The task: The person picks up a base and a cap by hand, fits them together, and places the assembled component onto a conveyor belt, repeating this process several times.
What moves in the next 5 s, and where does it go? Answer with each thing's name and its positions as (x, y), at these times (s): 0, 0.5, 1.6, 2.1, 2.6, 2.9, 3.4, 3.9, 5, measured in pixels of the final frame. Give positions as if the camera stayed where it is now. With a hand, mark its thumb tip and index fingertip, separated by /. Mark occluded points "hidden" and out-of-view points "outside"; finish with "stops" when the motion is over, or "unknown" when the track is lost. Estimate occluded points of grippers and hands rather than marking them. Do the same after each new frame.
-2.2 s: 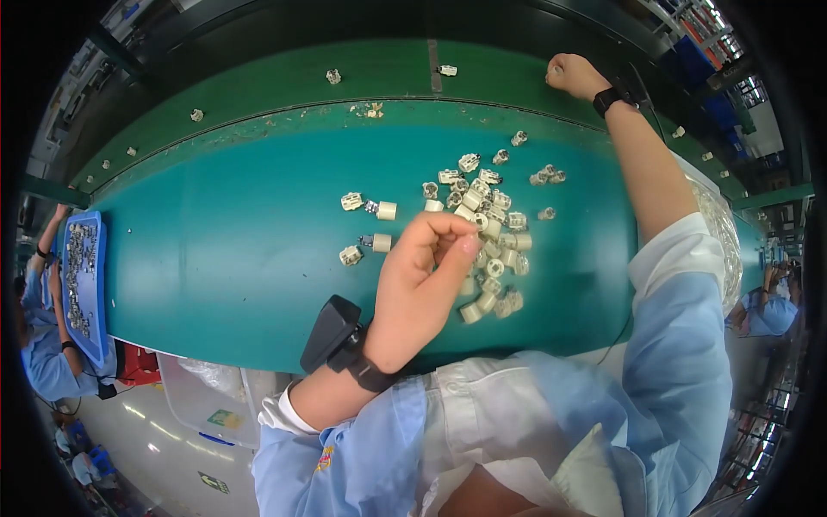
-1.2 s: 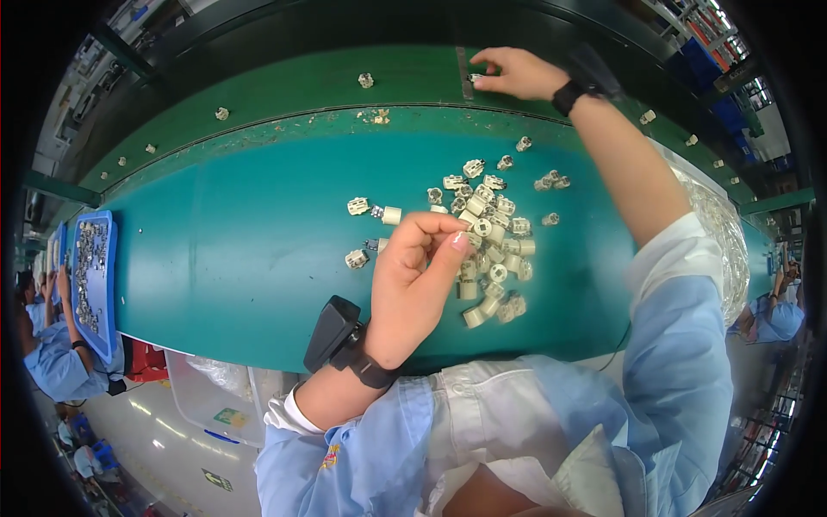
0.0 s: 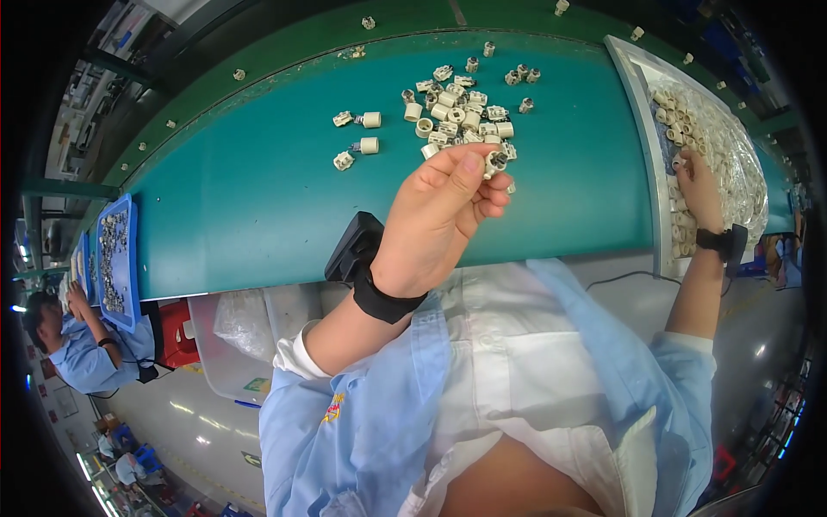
cream socket base with metal contacts: (495, 162) (494, 165) (498, 172) (491, 173) (480, 178) (477, 186) (474, 189) (481, 202) (484, 169)
cream cylindrical cap: (678, 162) (683, 157) (545, 172) (538, 161) (528, 166) (519, 171) (513, 181) (509, 197) (519, 166)
left hand: (467, 153)/(495, 148) (484, 172)/(483, 145) (490, 199)/(483, 167) (487, 199)/(483, 169) (481, 203)/(476, 173) (479, 208)/(475, 179) (477, 209)/(471, 179) (478, 220)/(476, 195) (487, 187)/(471, 152)
right hand: (680, 165)/(683, 154) (681, 157)/(684, 148) (551, 188)/(539, 136) (552, 162)/(530, 143) (549, 170)/(528, 148) (530, 183)/(517, 151) (515, 201)/(516, 170) (511, 211)/(505, 195) (505, 177)/(495, 151)

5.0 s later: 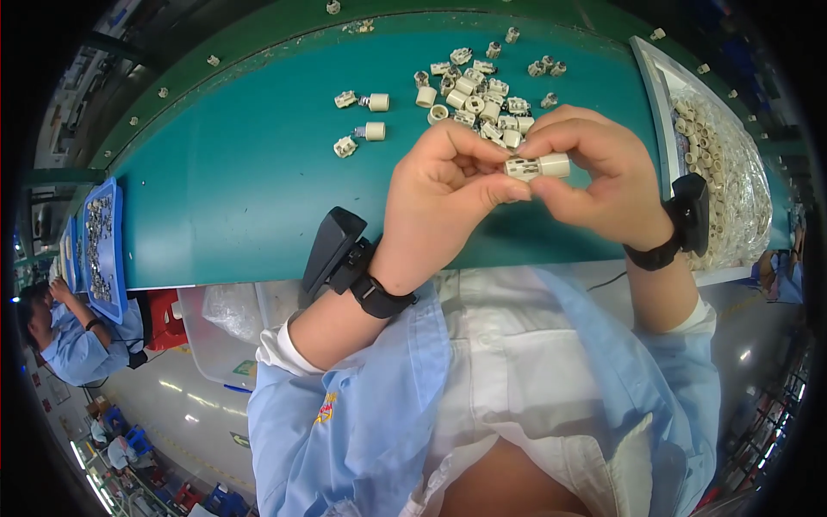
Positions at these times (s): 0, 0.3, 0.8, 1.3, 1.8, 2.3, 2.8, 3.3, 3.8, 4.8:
cream socket base with metal contacts: (522, 168) outside outside (605, 3) (627, 12) stops
cream cylindrical cap: (553, 165) outside outside (627, 3) stops
cream socket base with metal contacts: hidden outside outside outside (561, 34) (551, 151) (539, 152) (537, 190) (515, 202) (521, 188)
cream cylindrical cap: hidden hidden hidden hidden hidden (693, 114) (747, 115) (620, 168) (551, 198) (549, 189)
left hand: (513, 185)/(498, 143) (490, 108)/(480, 89) (498, 111)/(496, 101) (498, 115)/(496, 101) (563, 133)/(561, 101) (552, 154)/(554, 140) (529, 151)/(534, 139) (517, 184)/(529, 165) (489, 186)/(507, 181) (507, 182)/(495, 166)
right hand: (535, 176)/(527, 145) outside outside outside (574, 167)/(578, 127) (696, 117)/(698, 112) (750, 120)/(740, 106) (637, 184)/(623, 166) (554, 217)/(553, 168) (528, 204)/(525, 168)

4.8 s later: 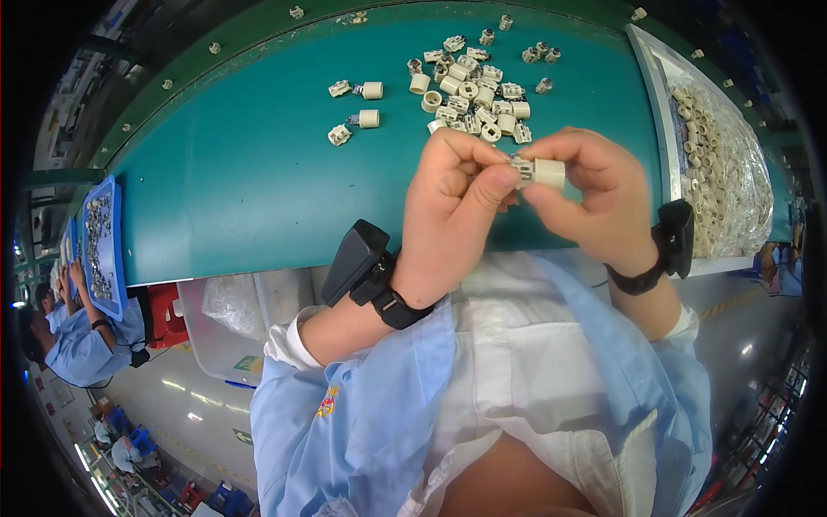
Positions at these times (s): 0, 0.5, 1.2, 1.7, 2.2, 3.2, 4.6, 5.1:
cream socket base with metal contacts: (521, 172) outside outside outside (671, 50) stops
cream cylindrical cap: (549, 174) outside outside (674, 46) stops
cream socket base with metal contacts: outside outside outside outside (558, 133) (523, 158) (558, 185) (548, 185)
cream cylindrical cap: hidden hidden hidden hidden hidden (695, 181) (625, 185) (604, 183)
left hand: (507, 167)/(494, 152) (483, 81)/(482, 70) (464, 77)/(461, 66) (464, 75)/(462, 67) (545, 118)/(559, 111) (545, 156)/(549, 148) (550, 179)/(556, 171) (535, 178)/(537, 172)
right hand: (528, 190)/(525, 154) outside outside outside (576, 158)/(568, 105) (695, 185)/(692, 171) (653, 183)/(621, 164) (613, 203)/(597, 162)

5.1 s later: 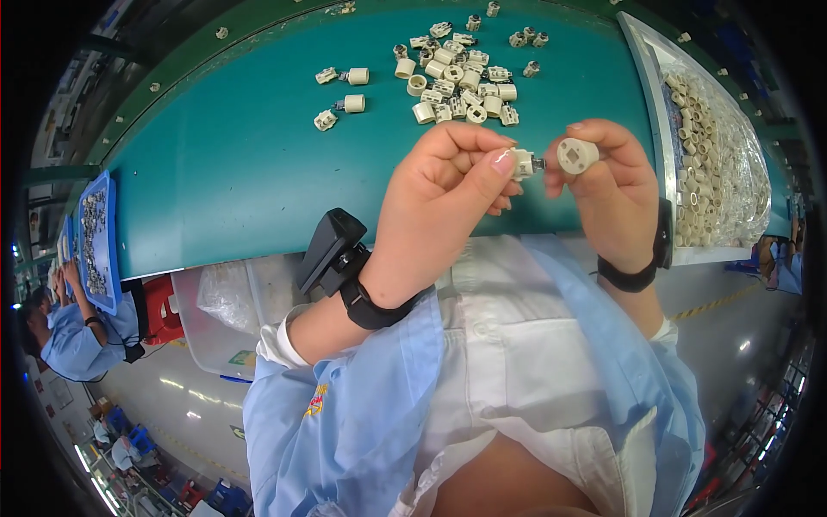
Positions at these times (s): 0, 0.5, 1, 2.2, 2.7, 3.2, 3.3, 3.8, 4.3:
cream socket base with metal contacts: (522, 163) (516, 171) (511, 161) (495, 194) (502, 203) (494, 220) (491, 217) (487, 173) (535, 117)
cream cylindrical cap: (576, 155) (557, 166) (552, 167) (545, 189) (547, 195) (545, 202) (543, 201) (533, 173) (576, 120)
left hand: (498, 152)/(504, 147) (503, 189)/(496, 166) (493, 193)/(491, 173) (486, 206)/(490, 201) (489, 213)/(496, 205) (492, 220)/(495, 219) (494, 223)/(493, 220) (487, 196)/(486, 185) (516, 166)/(504, 118)
right hand: (586, 176)/(568, 134) (561, 182)/(558, 142) (546, 194)/(551, 153) (533, 210)/(541, 184) (536, 219)/(549, 187) (535, 228)/(546, 194) (533, 232)/(545, 194) (523, 193)/(517, 149) (554, 140)/(549, 100)

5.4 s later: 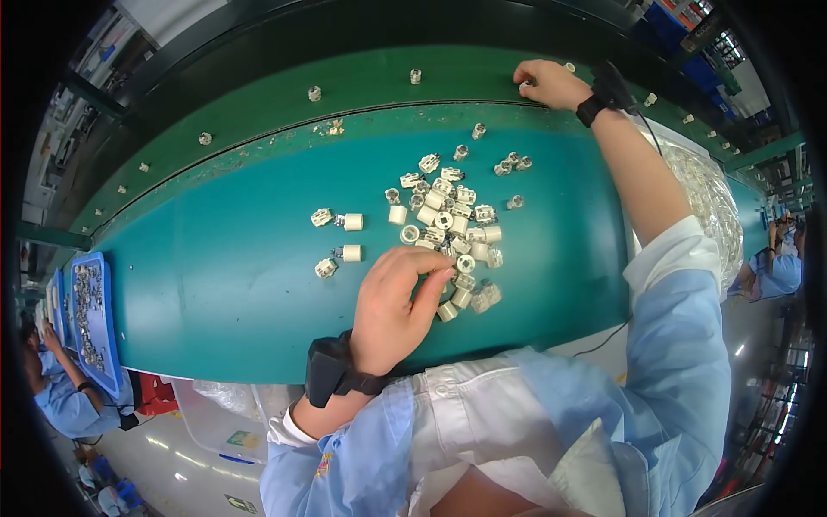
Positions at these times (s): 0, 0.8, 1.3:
cream socket base with metal contacts: (525, 87) (487, 139) (487, 139)
cream socket base with metal contacts: (416, 76) (432, 79) (428, 246)
left hand: (445, 273)/(444, 264) (435, 288)/(432, 279) (403, 269)/(416, 242)
right hand: (519, 88)/(517, 69) (439, 81)/(439, 60) (442, 262)/(427, 241)

